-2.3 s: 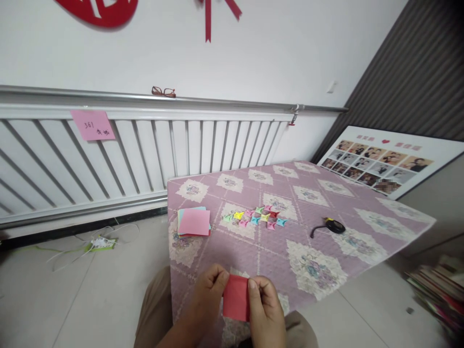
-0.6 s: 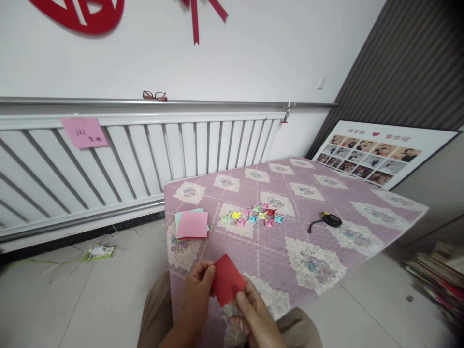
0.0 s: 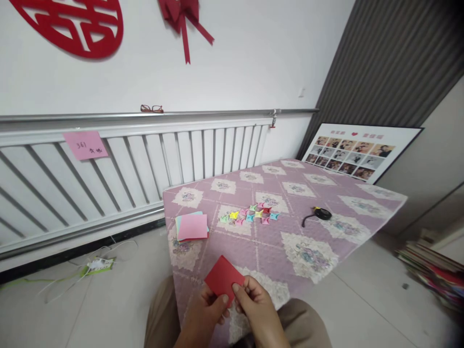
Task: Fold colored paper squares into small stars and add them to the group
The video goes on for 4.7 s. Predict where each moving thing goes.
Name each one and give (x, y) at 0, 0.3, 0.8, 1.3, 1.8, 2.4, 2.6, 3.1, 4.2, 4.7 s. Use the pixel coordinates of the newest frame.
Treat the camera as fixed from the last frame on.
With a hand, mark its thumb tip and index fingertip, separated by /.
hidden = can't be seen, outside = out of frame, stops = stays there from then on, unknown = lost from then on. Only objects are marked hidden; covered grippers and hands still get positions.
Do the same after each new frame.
red origami paper: (224, 279) (220, 289) (224, 290) (231, 289) (234, 290) (220, 291) stops
left hand: (228, 294)/(226, 295) (225, 303)/(223, 306) (229, 305)/(225, 312) (236, 304)/(237, 302) (236, 306)/(237, 292) (201, 308)/(195, 284) (199, 318)/(208, 307) (223, 336)/(223, 307) stops
right hand: (233, 281)/(238, 295) (227, 301)/(231, 314) (239, 288)/(241, 303) (244, 286)/(243, 298) (241, 290)/(240, 290) (228, 292)/(228, 281) (227, 292)/(228, 281) (228, 293)/(228, 282) (222, 284)/(221, 283) (226, 289)/(222, 290)

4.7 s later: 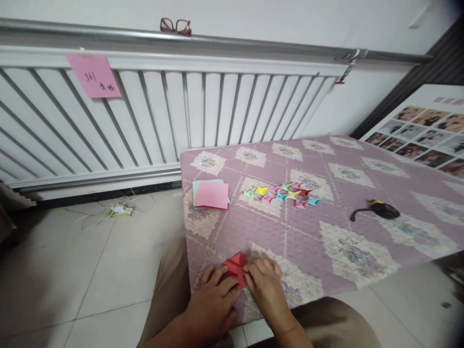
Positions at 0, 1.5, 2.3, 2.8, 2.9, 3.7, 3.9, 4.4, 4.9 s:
left hand: (237, 313)/(244, 287) (227, 265)/(227, 269) (224, 272)/(226, 273) (223, 271)/(228, 271) (223, 270)/(229, 269) (227, 263)/(227, 267) (225, 262)/(225, 266) (223, 266)/(221, 271) (224, 272)/(221, 274)
right hand: (247, 270)/(243, 269) (250, 275)/(249, 278) (250, 281)/(247, 283) (252, 281)/(247, 281) (253, 281)/(246, 280) (252, 273)/(248, 274) (253, 274)/(249, 278) (251, 277)/(251, 285) (253, 278)/(249, 286)

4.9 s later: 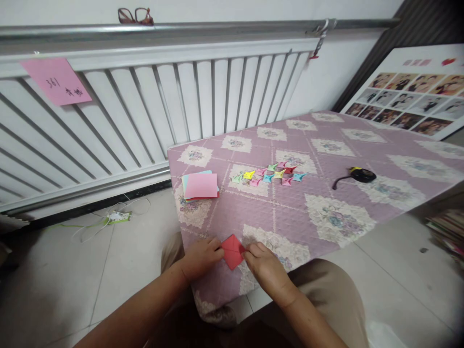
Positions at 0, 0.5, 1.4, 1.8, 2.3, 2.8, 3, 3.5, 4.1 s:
left hand: (219, 254)/(218, 257) (218, 253)/(218, 255) (223, 260)/(232, 253) (220, 258)/(229, 250) (211, 253)/(219, 247) (225, 266)/(232, 254) (229, 279)/(235, 257) stops
right hand: (246, 255)/(244, 262) (247, 257)/(241, 258) (253, 263)/(245, 252) (239, 267)/(231, 254) (238, 267)/(231, 255) (238, 268)/(230, 256) (243, 274)/(235, 258) (246, 251)/(242, 240) (240, 244)/(237, 240)

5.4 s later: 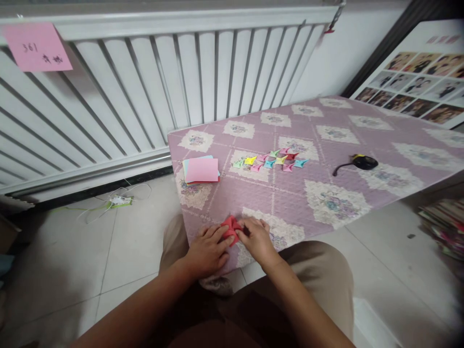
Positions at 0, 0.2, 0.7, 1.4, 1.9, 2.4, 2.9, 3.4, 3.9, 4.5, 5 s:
right hand: (240, 229)/(237, 228) (239, 227)/(238, 228) (238, 227)/(239, 231) (234, 225)/(237, 228) (239, 228)/(239, 231) (239, 229)/(236, 231) (237, 235)/(234, 232) (238, 237)/(234, 233) (240, 239)/(235, 231) (249, 238)/(241, 229) (238, 244)/(234, 234)

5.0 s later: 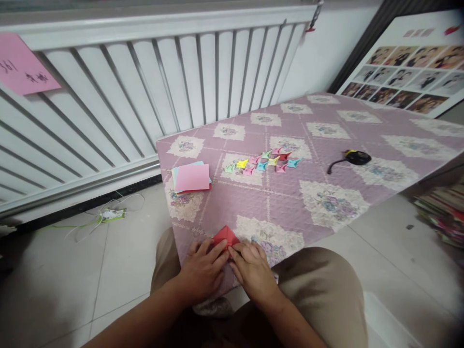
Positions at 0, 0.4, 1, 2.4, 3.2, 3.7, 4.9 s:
left hand: (223, 271)/(231, 252) (224, 270)/(232, 251) (224, 270)/(232, 251) (219, 277)/(230, 264) (219, 245)/(218, 233) (220, 248)/(217, 234) (221, 249)/(223, 246)
right hand: (233, 259)/(227, 248) (233, 260)/(229, 248) (241, 262)/(236, 247) (235, 250)/(233, 253) (236, 245)/(237, 237) (236, 245)/(237, 238) (237, 246)/(237, 245)

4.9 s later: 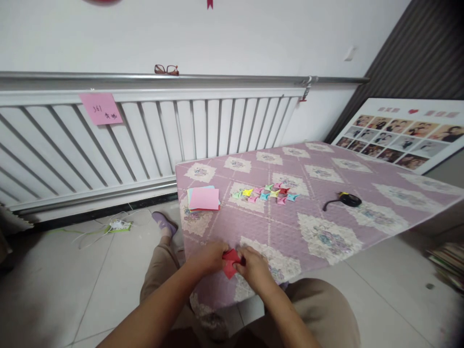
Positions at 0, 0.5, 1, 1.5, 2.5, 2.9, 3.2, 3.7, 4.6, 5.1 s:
red origami paper: (231, 262) (229, 251) (227, 267) (223, 265) stops
left hand: (225, 263)/(226, 261) (221, 252)/(222, 253) (221, 267)/(219, 269) (215, 271)/(217, 272) (216, 263)/(212, 268) (217, 262)/(211, 266) stops
right hand: (239, 263)/(239, 262) (234, 254)/(232, 256) (233, 269)/(230, 269) (230, 272)/(227, 270) (234, 263)/(235, 269) stops

